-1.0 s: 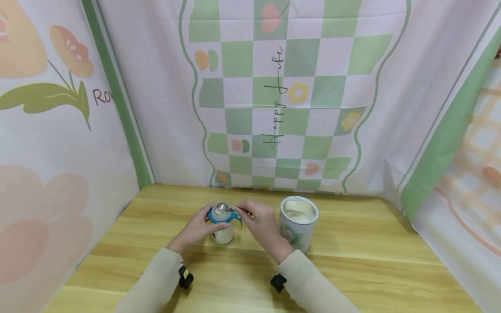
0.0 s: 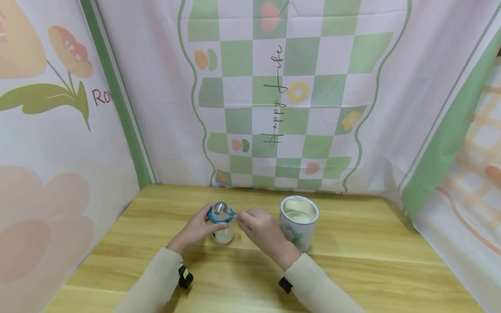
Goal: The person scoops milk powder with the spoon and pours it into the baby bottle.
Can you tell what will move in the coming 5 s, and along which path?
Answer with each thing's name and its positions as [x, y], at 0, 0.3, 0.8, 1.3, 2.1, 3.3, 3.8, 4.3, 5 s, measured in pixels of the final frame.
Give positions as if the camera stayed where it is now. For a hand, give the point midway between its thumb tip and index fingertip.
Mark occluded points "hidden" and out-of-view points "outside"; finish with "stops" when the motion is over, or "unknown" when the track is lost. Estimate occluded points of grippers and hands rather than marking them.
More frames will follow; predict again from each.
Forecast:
small metal measuring spoon: [229, 211] [228, 211] [228, 211] [227, 208] [232, 205] [259, 195] [279, 194] [302, 195] [307, 206]
left hand: [236, 213] [235, 213] [235, 213] [235, 213] [236, 213] [239, 208] [248, 203] [254, 202] [282, 210]
right hand: [246, 221] [246, 220] [246, 220] [246, 215] [256, 201] [284, 189] [305, 188] [328, 190] [331, 199]

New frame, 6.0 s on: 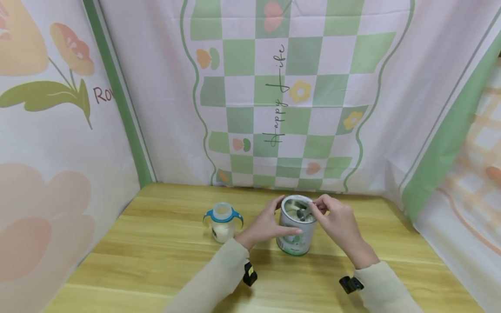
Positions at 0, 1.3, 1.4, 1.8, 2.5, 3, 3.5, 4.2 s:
small metal measuring spoon: [306, 211] [298, 212] [298, 212] [298, 213] [294, 213] [297, 214] [303, 213] [304, 209]
right hand: [323, 206] [314, 206] [314, 206] [311, 209] [304, 215] [311, 211] [320, 207] [326, 204]

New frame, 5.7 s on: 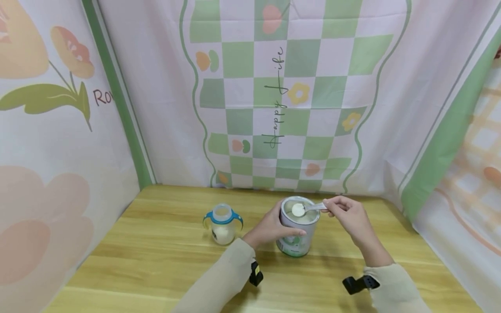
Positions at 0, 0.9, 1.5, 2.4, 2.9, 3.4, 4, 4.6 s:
small metal measuring spoon: [308, 208] [309, 207] [307, 204] [292, 197] [277, 194] [260, 193] [241, 196] [235, 202]
left hand: [308, 213] [308, 212] [301, 207] [281, 199] [261, 193] [242, 195] [232, 208] [237, 214]
right hand: [335, 203] [335, 202] [333, 199] [317, 192] [303, 190] [285, 189] [266, 193] [258, 199]

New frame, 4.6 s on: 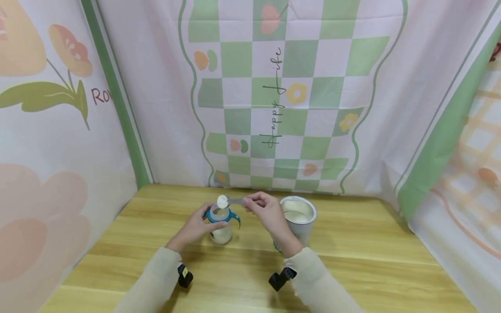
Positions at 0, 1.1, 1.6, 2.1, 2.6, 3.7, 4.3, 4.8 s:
small metal measuring spoon: [233, 201] [228, 207] [227, 209] [227, 211] [226, 211] [226, 209] [229, 205] [234, 203]
right hand: [255, 199] [248, 207] [247, 212] [246, 218] [246, 222] [246, 216] [249, 209] [256, 202]

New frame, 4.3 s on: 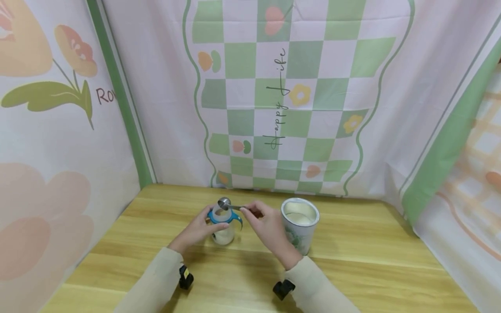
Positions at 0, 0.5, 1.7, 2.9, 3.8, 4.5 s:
small metal measuring spoon: [232, 206] [236, 204] [266, 201] [308, 199] [306, 210] [307, 215]
left hand: [235, 214] [235, 214] [235, 214] [251, 207] [282, 213] [301, 212]
right hand: [252, 210] [258, 204] [290, 195] [334, 194] [331, 205] [328, 210]

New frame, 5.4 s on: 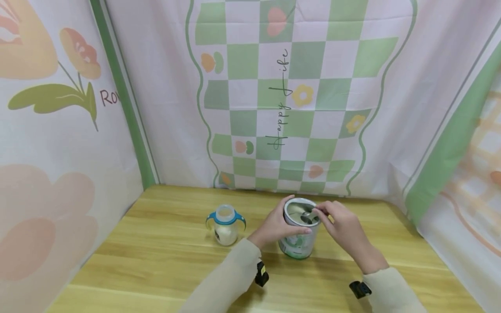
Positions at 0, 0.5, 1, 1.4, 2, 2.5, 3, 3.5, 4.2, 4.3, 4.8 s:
right hand: [325, 213] [319, 216] [316, 221] [313, 222] [317, 211] [324, 206] [330, 207] [330, 206] [333, 205] stops

